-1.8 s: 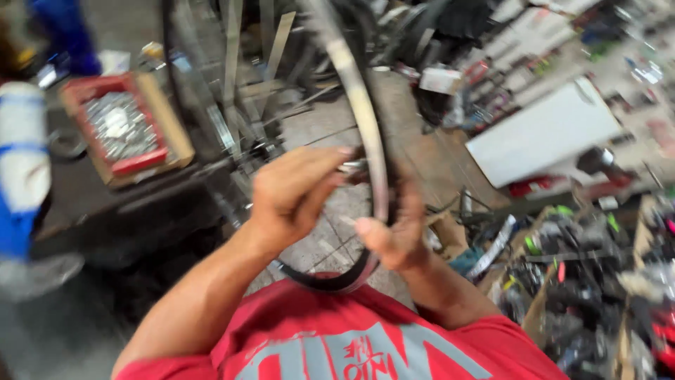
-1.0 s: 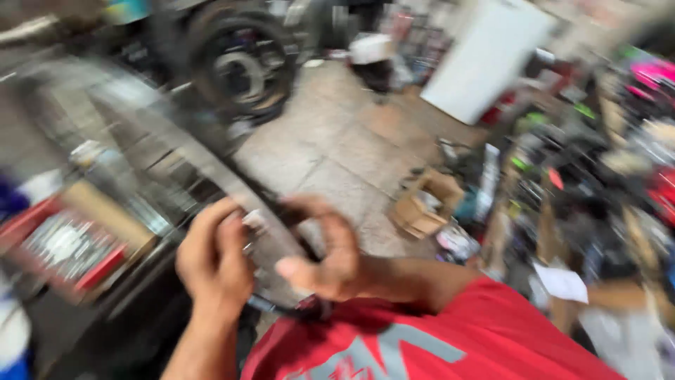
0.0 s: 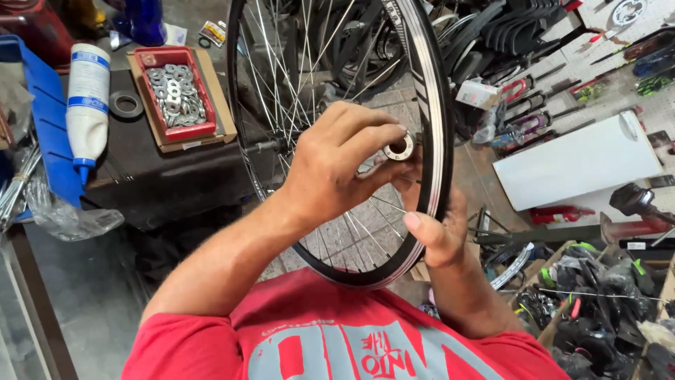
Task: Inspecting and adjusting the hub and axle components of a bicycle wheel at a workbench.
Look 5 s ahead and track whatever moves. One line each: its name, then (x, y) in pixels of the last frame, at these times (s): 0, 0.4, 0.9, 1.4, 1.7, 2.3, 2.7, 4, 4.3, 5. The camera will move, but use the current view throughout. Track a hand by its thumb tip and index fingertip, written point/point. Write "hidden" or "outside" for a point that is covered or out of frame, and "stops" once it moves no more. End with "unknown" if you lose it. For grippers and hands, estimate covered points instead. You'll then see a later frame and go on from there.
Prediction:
black spoked bicycle wheel: (322, 121) (325, 115) (329, 113) (316, 107) (324, 119) (330, 120) (365, 110) (395, 103) (356, 121) (328, 112)
round silver spoke wrench: (398, 147) (407, 142) (408, 146) (380, 125) (402, 133) (413, 163) (374, 167) (356, 157) (376, 165) (383, 137)
left hand: (413, 161)/(406, 133) (411, 159)/(418, 123) (409, 130)/(417, 118) (396, 149)/(384, 105) (414, 159)/(403, 115) (410, 185)/(412, 150) (372, 179)/(375, 152) (363, 144)/(349, 152) (369, 182)/(378, 147) (389, 153)/(385, 119)
right hand: (398, 215)/(406, 157) (402, 216)/(430, 141) (410, 211)/(444, 140) (417, 150)/(413, 80) (422, 199)/(440, 139) (409, 233)/(425, 182) (391, 239)/(409, 154) (391, 234)/(440, 178) (407, 164)/(422, 83) (392, 192)/(390, 142)

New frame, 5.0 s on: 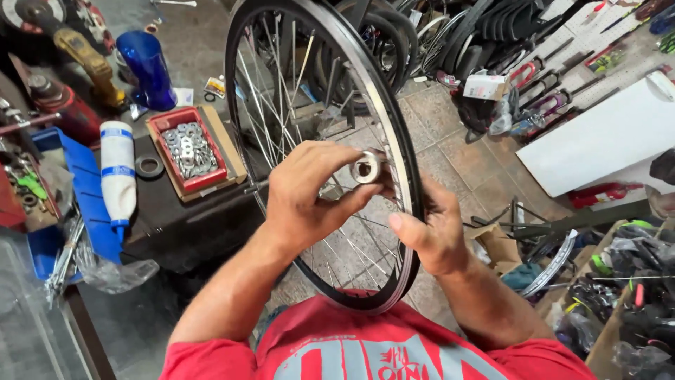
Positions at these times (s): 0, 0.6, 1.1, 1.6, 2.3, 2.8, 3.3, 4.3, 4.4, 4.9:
black spoked bicycle wheel: (314, 153) (309, 154) (306, 152) (306, 155) (297, 167) (310, 171) (311, 160) (359, 135) (361, 139) (317, 158)
round silver spoke wrench: (366, 168) (372, 169) (379, 164) (377, 177) (333, 168) (357, 207) (376, 176) (370, 190) (364, 190) (373, 178)
left hand: (375, 181)/(363, 152) (383, 190)/(376, 157) (379, 156)/(379, 169) (372, 165)/(385, 151) (351, 182)/(325, 139) (371, 225)/(352, 188) (387, 193)/(373, 161) (372, 194)/(370, 168) (370, 198)/(363, 170) (376, 171)/(377, 147)
right hand: (385, 216)/(377, 169) (387, 219)/(404, 148) (396, 220)/(412, 157) (402, 219)/(409, 172) (390, 214)/(377, 141) (409, 240)/(394, 169) (411, 231)/(405, 175) (397, 236)/(404, 169) (394, 235)/(404, 171) (382, 195)/(398, 120)

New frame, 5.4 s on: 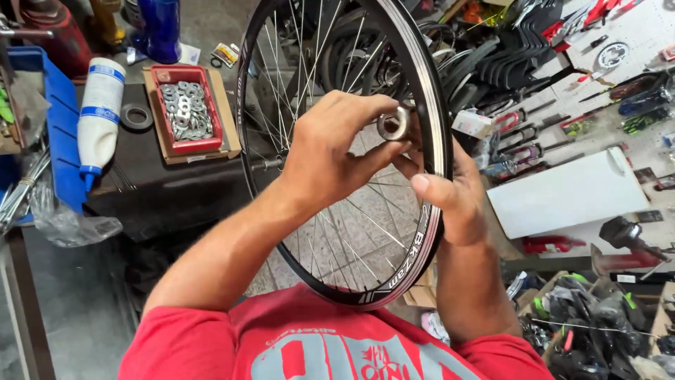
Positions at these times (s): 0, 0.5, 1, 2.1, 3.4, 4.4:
black spoked bicycle wheel: (335, 142) (339, 153) (398, 149) (336, 144) (398, 127) (407, 131)
round silver spoke wrench: (393, 122) (398, 116) (349, 125) (385, 223) (358, 157) (361, 165)
left hand: (401, 140)/(396, 99) (406, 144)/(404, 103) (353, 104)/(343, 128) (394, 236)/(403, 205) (361, 164)/(349, 154) (363, 172)/(357, 153)
right hand: (412, 178)/(411, 117) (414, 181)/(416, 114) (402, 190)/(420, 112) (380, 276)/(409, 226) (392, 232)/(420, 157) (407, 235)/(430, 180)

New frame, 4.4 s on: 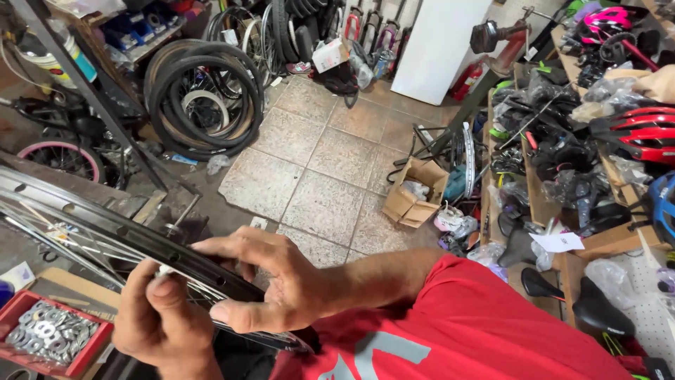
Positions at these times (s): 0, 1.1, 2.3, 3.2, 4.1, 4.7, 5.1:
black spoked bicycle wheel: (111, 253) (100, 310) (133, 274) (112, 291) (134, 276) (141, 281) (160, 290)
round silver spoke wrench: (163, 271) (115, 254) (117, 256) (174, 301) (146, 298) (157, 305) (171, 292)
left hand: (162, 283)/(156, 260) (146, 254)/(86, 236) (98, 262)/(100, 245) (202, 300)/(159, 282) (169, 270)/(145, 266) (156, 319)/(155, 287) (158, 303)/(165, 321)
right hand: (221, 312)/(199, 247) (195, 301)/(142, 231) (194, 315)/(142, 234) (267, 329)/(227, 270) (278, 325)/(243, 280) (252, 369)/(216, 287) (239, 359)/(195, 289)

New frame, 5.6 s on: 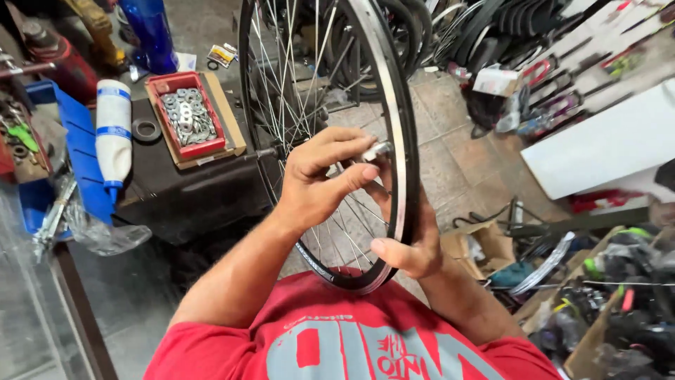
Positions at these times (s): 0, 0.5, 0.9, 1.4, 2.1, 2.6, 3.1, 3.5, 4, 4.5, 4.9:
black spoked bicycle wheel: (322, 132) (308, 127) (305, 127) (324, 112) (365, 132) (366, 130) (363, 129) (366, 104) (297, 132) (308, 131) (353, 130)
round silver spoke wrench: (377, 151) (380, 153) (369, 156) (383, 157) (334, 161) (335, 163) (336, 165) (334, 155) (345, 155) (358, 106) (338, 109)
left hand: (379, 172)/(373, 141) (392, 168)/(377, 164) (381, 164)/(369, 154) (391, 177)/(384, 154) (332, 164)/(333, 149) (352, 149)/(352, 150) (338, 176)/(333, 154) (333, 138)/(331, 145) (359, 163)/(349, 122) (374, 130)/(361, 87) (342, 119)/(349, 96)
right hand: (371, 246)/(388, 161) (386, 225)/(397, 157) (381, 217)/(389, 152) (373, 215)/(391, 172) (371, 224)/(394, 151) (375, 222)/(401, 164) (373, 224)/(393, 167) (370, 211)/(402, 140) (370, 169)/(360, 90) (380, 190)/(376, 122) (368, 181)/(392, 78)

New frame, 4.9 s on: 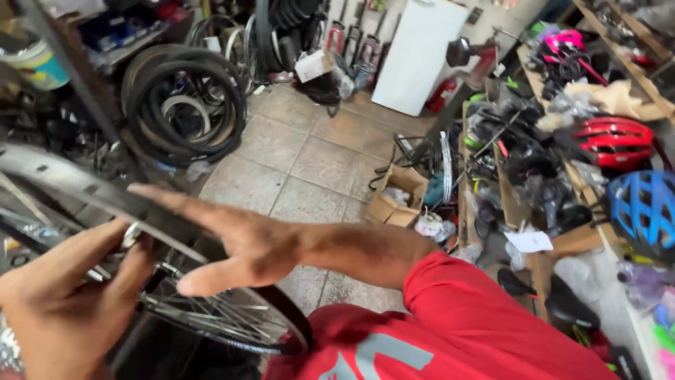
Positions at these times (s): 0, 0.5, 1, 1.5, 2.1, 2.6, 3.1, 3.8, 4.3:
black spoked bicycle wheel: (137, 259) (152, 238) (156, 237) (127, 253) (115, 256) (111, 260) (102, 223) (93, 275) (116, 264)
round silver spoke wrench: (132, 234) (141, 241) (137, 245) (205, 277) (155, 231) (155, 219) (172, 222) (180, 253) (162, 225)
left hand: (144, 238)/(132, 216) (130, 227)/(144, 234) (116, 235)/(128, 230) (226, 281)/(200, 256) (180, 232)/(142, 224) (153, 226)/(157, 212) (162, 231)/(165, 213) (201, 257)/(168, 231) (194, 232)/(138, 209)
right hand: (189, 286)/(142, 185) (193, 272)/(155, 199) (201, 280)/(167, 215) (273, 301)/(245, 248) (270, 304)/(231, 245) (232, 260)/(202, 192) (217, 264)/(192, 208) (170, 255)/(115, 200) (242, 251)/(198, 213)

